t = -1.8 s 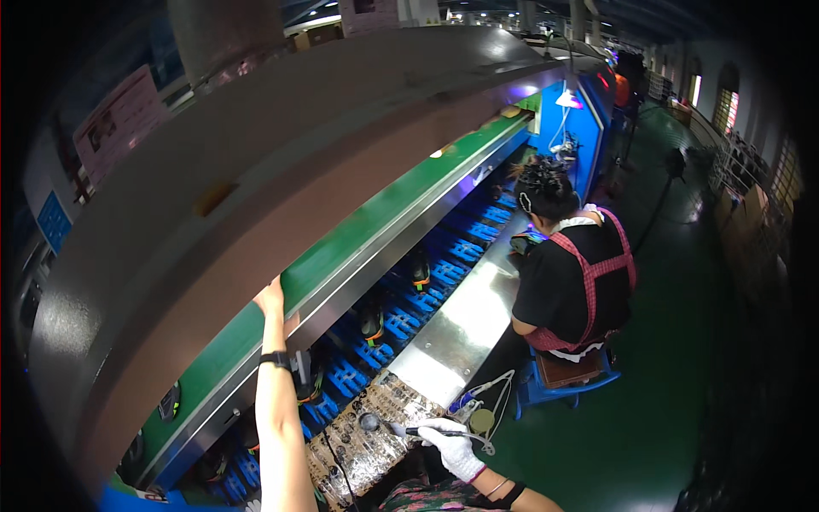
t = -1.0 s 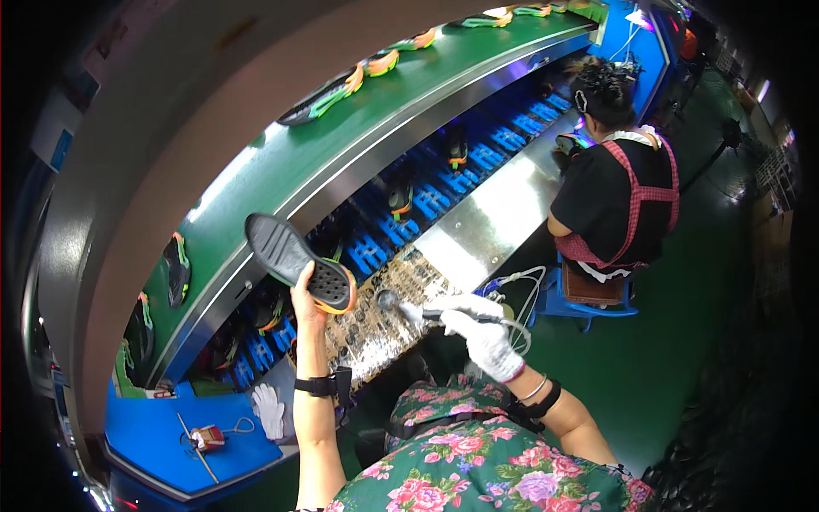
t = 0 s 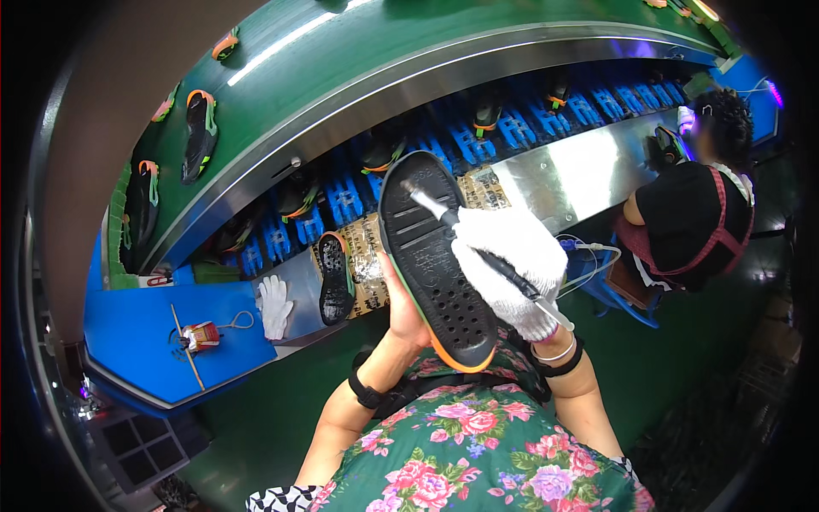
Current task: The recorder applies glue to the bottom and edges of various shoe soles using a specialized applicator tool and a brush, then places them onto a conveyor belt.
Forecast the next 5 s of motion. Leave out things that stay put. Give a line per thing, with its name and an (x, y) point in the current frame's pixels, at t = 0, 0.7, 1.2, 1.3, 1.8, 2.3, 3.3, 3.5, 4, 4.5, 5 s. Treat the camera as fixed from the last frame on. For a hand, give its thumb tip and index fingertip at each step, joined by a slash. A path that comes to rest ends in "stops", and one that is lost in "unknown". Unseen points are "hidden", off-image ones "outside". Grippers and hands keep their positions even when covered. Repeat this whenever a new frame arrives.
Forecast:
black shoe sole with orange and green trim: (435, 262) (418, 250) (407, 266) (409, 256) (399, 249) (390, 235) (358, 223) (360, 219) (365, 218) (362, 215) (369, 211)
glue applicator brush with tube: (476, 243) (424, 278) (440, 266) (429, 286) (442, 296) (438, 305) (456, 303) (467, 299) (466, 308) (465, 311) (468, 315)
left hand: (370, 255)/(438, 230) (360, 263)/(431, 240) (355, 268)/(404, 235) (366, 269)/(417, 239) (343, 252)/(440, 252) (331, 250)/(429, 243) (305, 256)/(397, 210) (305, 253)/(403, 215) (310, 248)/(411, 218) (314, 246)/(411, 216) (320, 242)/(422, 216)
right hand: (467, 251)/(466, 229) (434, 306)/(421, 287) (445, 292)/(440, 275) (433, 306)/(418, 289) (443, 308)/(438, 294) (438, 320)/(425, 309) (454, 316)/(452, 301) (461, 314)/(460, 300) (467, 319)/(467, 306) (468, 321)/(468, 309) (472, 327)/(465, 311)

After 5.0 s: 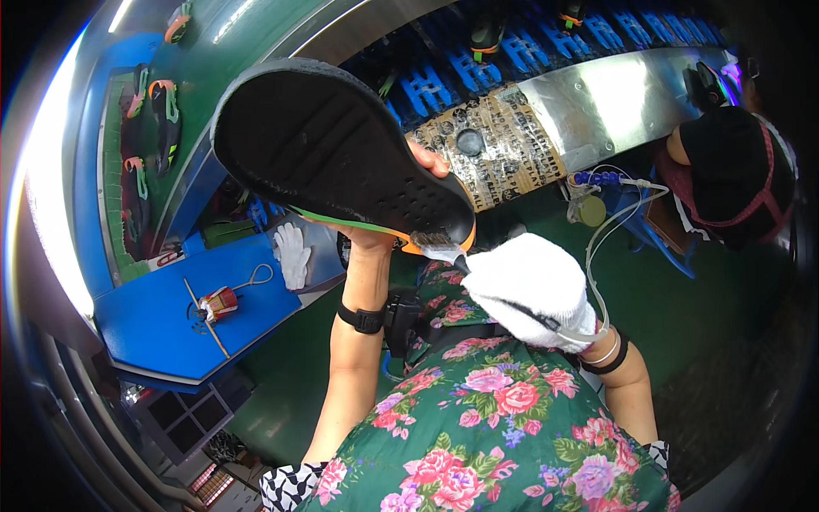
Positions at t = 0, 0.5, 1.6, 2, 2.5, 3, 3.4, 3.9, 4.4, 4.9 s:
black shoe sole with orange and green trim: (343, 160) (349, 153) (359, 148) (361, 160) (398, 151) (442, 176) (483, 184) (463, 178) (464, 200) (470, 199)
glue applicator brush with tube: (480, 279) (483, 287) (525, 272) (531, 284) (500, 288) (479, 330) (492, 295) (529, 226) (527, 252) (527, 241)
left hand: (289, 209)/(415, 157) (291, 213)/(423, 140) (326, 204)/(443, 142) (334, 209)/(445, 159) (303, 180)/(451, 161) (332, 159)/(471, 149) (420, 153)/(487, 172) (409, 151)/(483, 160) (421, 197)/(472, 193) (408, 199)/(498, 169)
right hand: (485, 292)/(474, 277) (488, 313)/(472, 299) (522, 300)/(514, 286) (526, 303)/(527, 290) (500, 311)/(485, 298) (487, 331)/(473, 322) (487, 321)/(473, 312) (526, 246)/(526, 226) (520, 264)/(516, 248) (525, 260)/(519, 245)

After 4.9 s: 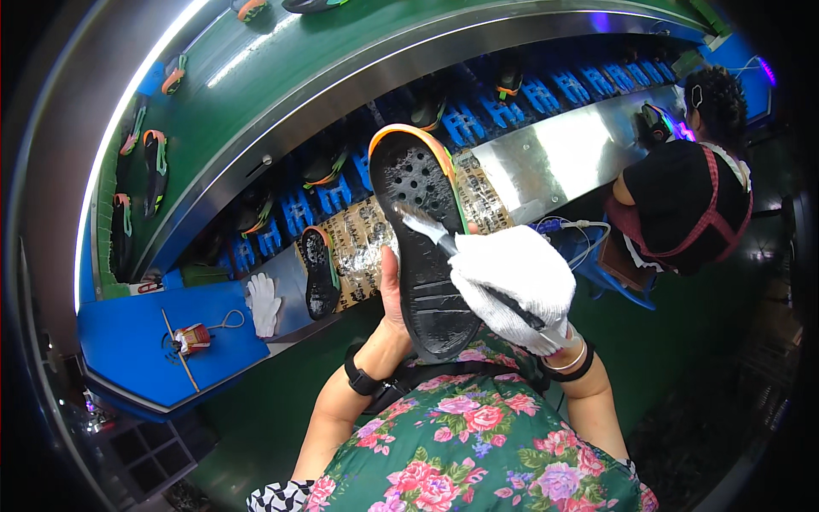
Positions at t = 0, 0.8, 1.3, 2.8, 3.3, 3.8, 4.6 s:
black shoe sole with orange and green trim: (426, 243) (417, 223) (376, 207) (356, 196) (407, 196) (443, 203) (417, 202)
glue applicator brush with tube: (467, 262) (432, 267) (431, 258) (444, 303) (444, 286) (440, 314) (442, 298)
left hand: (376, 244)/(449, 219) (385, 239)/(446, 226) (343, 219)/(423, 180) (308, 212)/(404, 177) (336, 211)/(426, 185) (364, 210)/(431, 206) (359, 200)/(427, 197)
right hand: (468, 280)/(460, 263) (442, 285)/(436, 268) (435, 286)/(427, 268) (433, 318)/(428, 297) (444, 303)/(436, 284) (446, 336)/(429, 323) (438, 310)/(435, 296)

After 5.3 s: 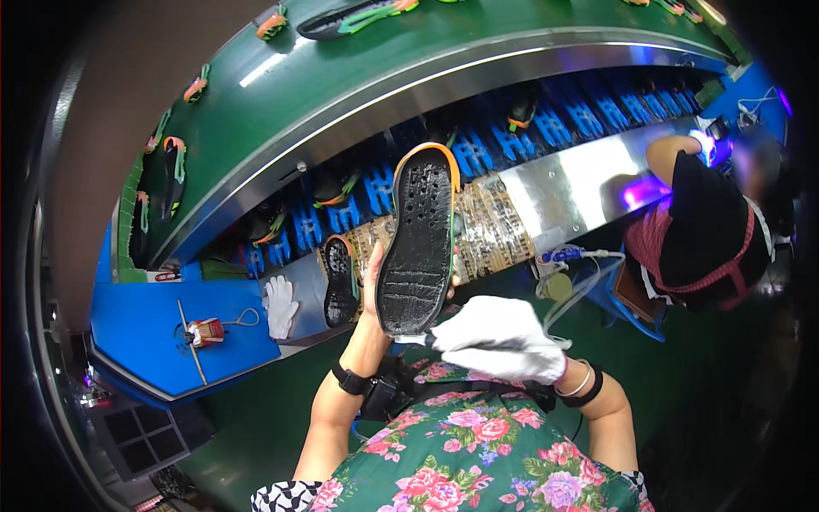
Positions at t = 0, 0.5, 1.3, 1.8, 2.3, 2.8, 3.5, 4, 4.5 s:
black shoe sole with orange and green trim: (418, 241) (259, 111) hidden hidden hidden hidden hidden hidden hidden
black shoe sole with orange and green trim: hidden hidden hidden (359, 88) (434, 207) (472, 258) (477, 263) (451, 250) (429, 247)
glue applicator brush with tube: (458, 342) (473, 277) (516, 278) (517, 273) (541, 270) (525, 274) (514, 253) (477, 287) (491, 265)
left hand: (374, 237)/(440, 234) (206, 141)/(268, 89) (418, 15)/(397, 0) (316, 135)/(332, 120) (418, 246)/(446, 213) (392, 241)/(479, 229) (418, 259)/(482, 239) (394, 261)/(460, 241) (383, 256)/(438, 234)
right hand: (454, 355)/(447, 340) (475, 280)/(468, 265) (515, 280)/(515, 269) (518, 276)/(516, 264) (546, 281)/(546, 263) (523, 290)/(532, 273) (508, 290)/(510, 256) (480, 302)/(480, 282) (487, 295)/(487, 280)

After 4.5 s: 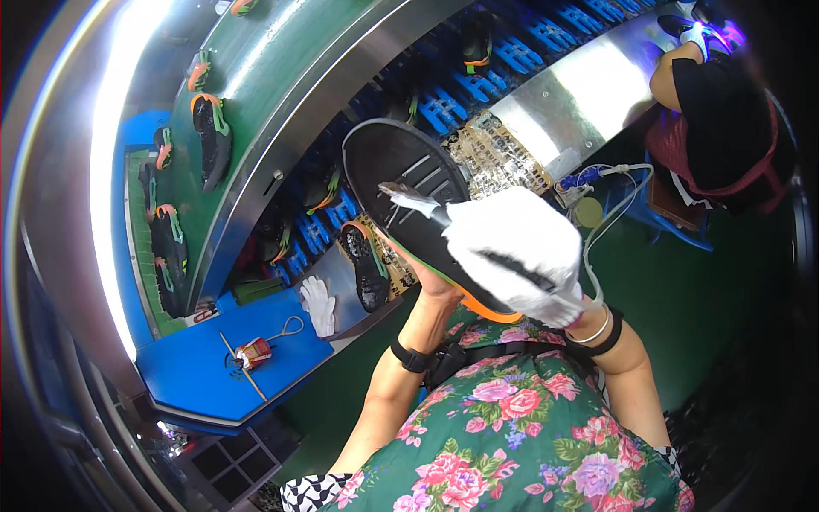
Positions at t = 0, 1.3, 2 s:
black shoe sole with orange and green trim: (422, 215) (391, 196) (379, 196)
glue applicator brush with tube: (461, 228) (487, 256) (501, 262)
left hand: (378, 239)/(429, 199) (335, 233)/(434, 186) (325, 239)/(428, 191)
right hand: (468, 261)/(457, 247) (489, 279)/(484, 265) (503, 277)/(499, 260)

